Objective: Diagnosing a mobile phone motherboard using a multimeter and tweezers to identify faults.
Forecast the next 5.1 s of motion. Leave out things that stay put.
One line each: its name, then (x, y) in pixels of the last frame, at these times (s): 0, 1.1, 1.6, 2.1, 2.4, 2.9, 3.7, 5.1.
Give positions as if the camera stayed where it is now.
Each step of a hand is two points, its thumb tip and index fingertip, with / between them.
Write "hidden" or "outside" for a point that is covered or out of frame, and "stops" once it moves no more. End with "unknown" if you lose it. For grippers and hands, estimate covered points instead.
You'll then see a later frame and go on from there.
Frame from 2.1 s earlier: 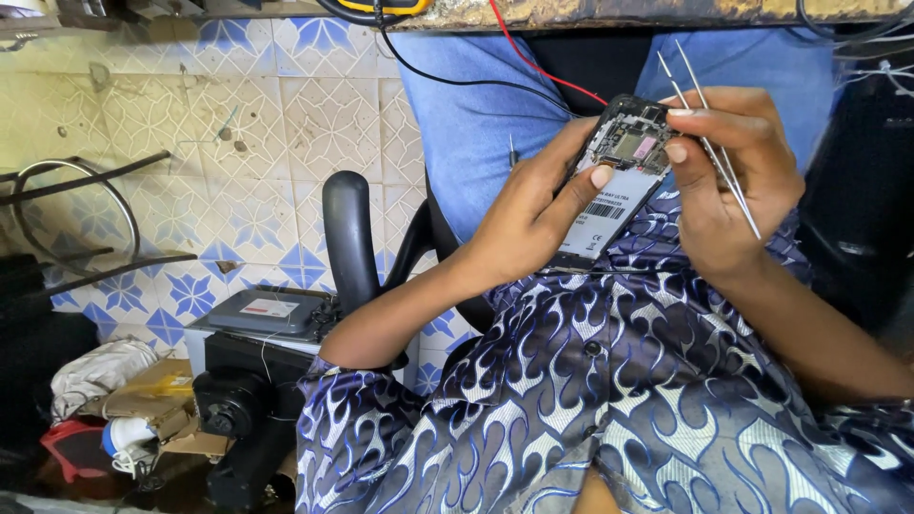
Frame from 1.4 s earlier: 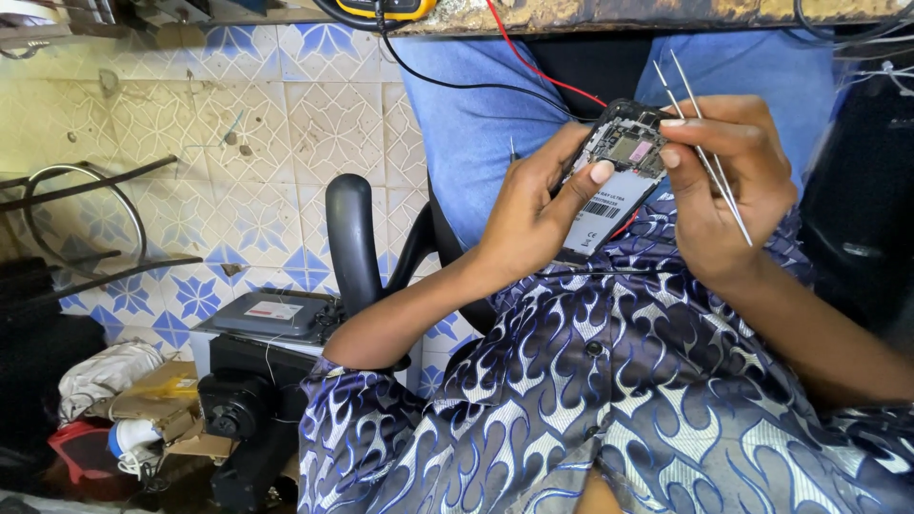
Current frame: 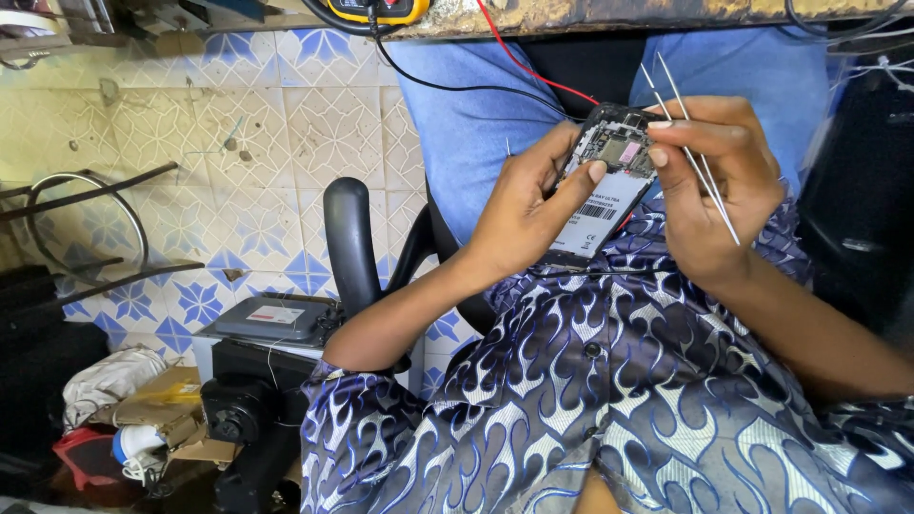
opened smartphone with exposed motherboard: (600, 187) (604, 192) (612, 196) (627, 199) (626, 204) (620, 202) (625, 202) (708, 120)
metal tweezers: (694, 151) (698, 155) (718, 146) (743, 157) (742, 162) (733, 165) (737, 162) outside
left hand: (601, 164)/(609, 160) (607, 168)/(605, 165) (614, 172)/(622, 153) (590, 179)/(628, 153) (591, 183)/(633, 172) (586, 174)/(629, 157) (578, 171)/(624, 170) (559, 190)/(551, 140)
right hand: (659, 143)/(659, 131) (663, 147)/(662, 134) (700, 159)/(684, 122) (721, 177)/(721, 103) (717, 187)/(727, 107) (703, 182)/(721, 112) (701, 161)/(721, 108) outside

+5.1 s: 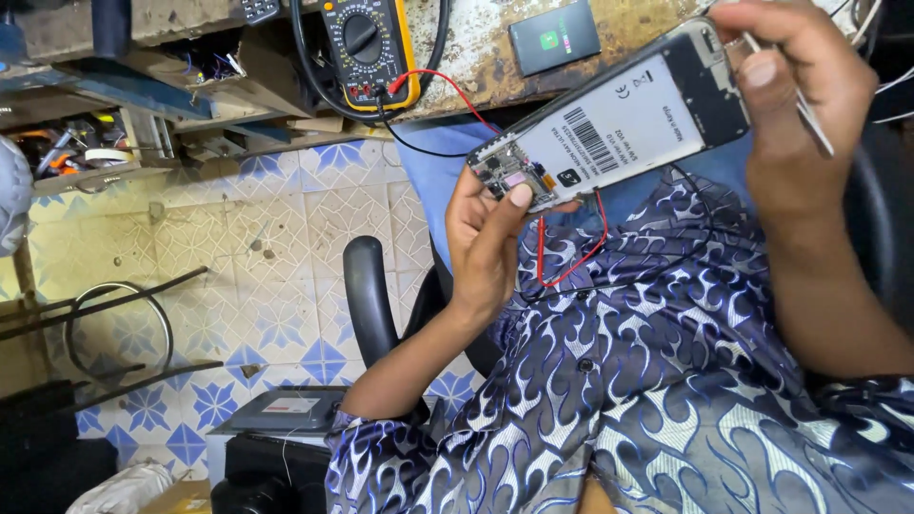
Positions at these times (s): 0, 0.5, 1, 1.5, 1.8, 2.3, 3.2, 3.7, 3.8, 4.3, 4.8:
opened smartphone with exposed motherboard: (617, 123) (601, 121) (496, 165) (455, 152) (452, 153) (451, 154) (450, 161) (449, 159) (450, 158) (431, 159) (432, 165)
metal tweezers: (783, 86) (720, 139) (720, 165) (628, 260) (624, 252) (623, 250) (601, 262) (597, 263) (600, 262) (634, 243) (624, 230)
left hand: (524, 193)/(514, 160) (578, 224)/(550, 192) (567, 231)/(574, 195) (516, 216)/(528, 162) (514, 214)/(531, 156) (514, 214)/(529, 157) (519, 223)/(522, 164) (521, 222)/(521, 164) (516, 222)/(520, 163) (500, 217)/(507, 156) (503, 217)/(510, 166)
right hand: (762, 63)/(720, 17) (649, 110)/(657, 86) (710, 142)/(688, 88) (580, 251)/(589, 237) (580, 241)/(584, 230) (576, 233)/(584, 223) (565, 234)/(567, 234) (568, 229)/(568, 240) (563, 240)/(569, 241) (588, 244)/(620, 217) (646, 232)/(596, 214)

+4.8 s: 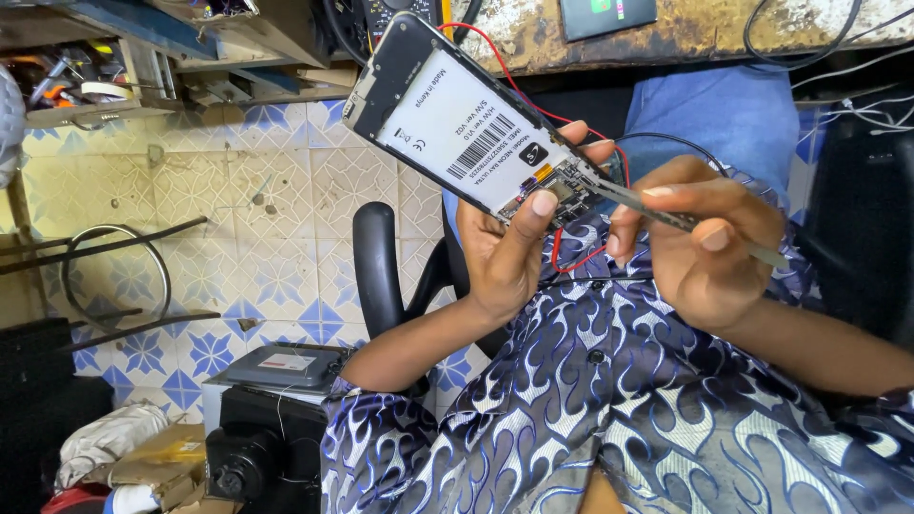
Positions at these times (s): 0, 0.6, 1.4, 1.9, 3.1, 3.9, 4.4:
metal tweezers: (683, 223) (672, 195) (667, 202) (657, 204) (659, 217) (675, 187) (672, 187)
right hand: (710, 227)/(651, 201) (671, 192)/(663, 182) (653, 206)/(662, 187) (643, 210)/(657, 195) (633, 223)/(646, 206) (671, 185)/(664, 170) (664, 183)/(659, 168)

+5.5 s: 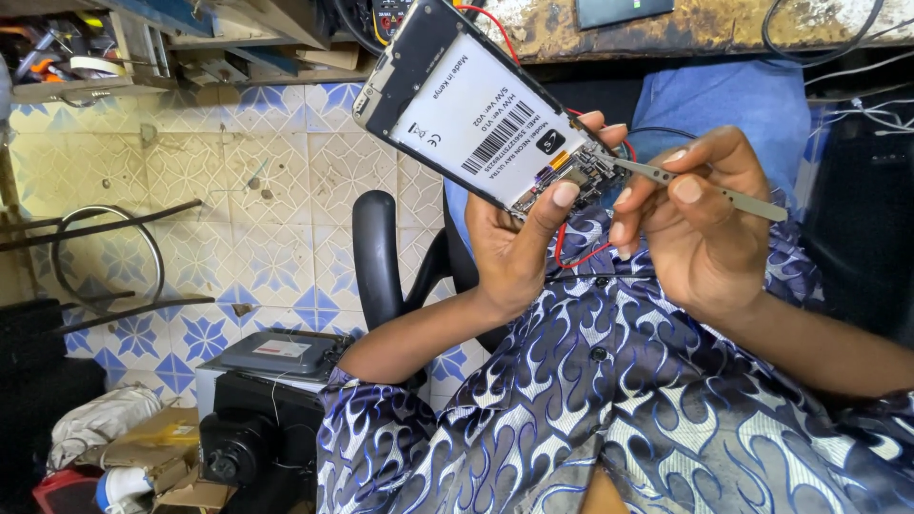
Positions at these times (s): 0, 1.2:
right hand: (679, 184)/(674, 168) (672, 203)/(681, 184)

